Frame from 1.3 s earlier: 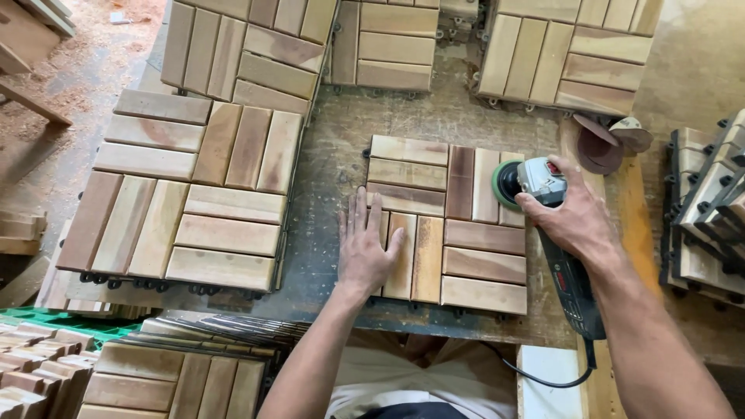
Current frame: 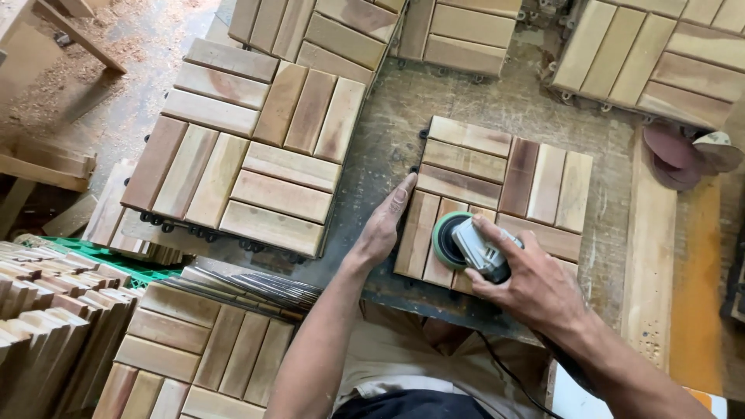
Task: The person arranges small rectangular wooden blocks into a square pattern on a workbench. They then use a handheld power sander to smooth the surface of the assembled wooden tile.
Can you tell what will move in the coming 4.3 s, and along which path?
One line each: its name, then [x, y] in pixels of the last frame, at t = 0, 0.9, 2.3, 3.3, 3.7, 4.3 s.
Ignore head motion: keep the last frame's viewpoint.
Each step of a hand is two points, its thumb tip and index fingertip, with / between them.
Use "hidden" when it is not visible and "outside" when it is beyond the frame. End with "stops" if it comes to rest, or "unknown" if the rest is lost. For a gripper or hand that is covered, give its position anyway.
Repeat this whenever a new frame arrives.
handheld power sander with green pad: [501, 265] [468, 262] [450, 289] [572, 303] [545, 329] [570, 322]
left hand: [405, 190]/[416, 173] [354, 180]/[385, 167] [348, 186]/[376, 170] [438, 218]/[430, 180] [454, 220]/[446, 180] [451, 220]/[446, 181]
right hand: [469, 282]/[478, 225] [441, 280]/[447, 222] [423, 309]/[429, 241] [539, 289]/[563, 235] [508, 332]/[536, 270] [537, 318]/[567, 265]

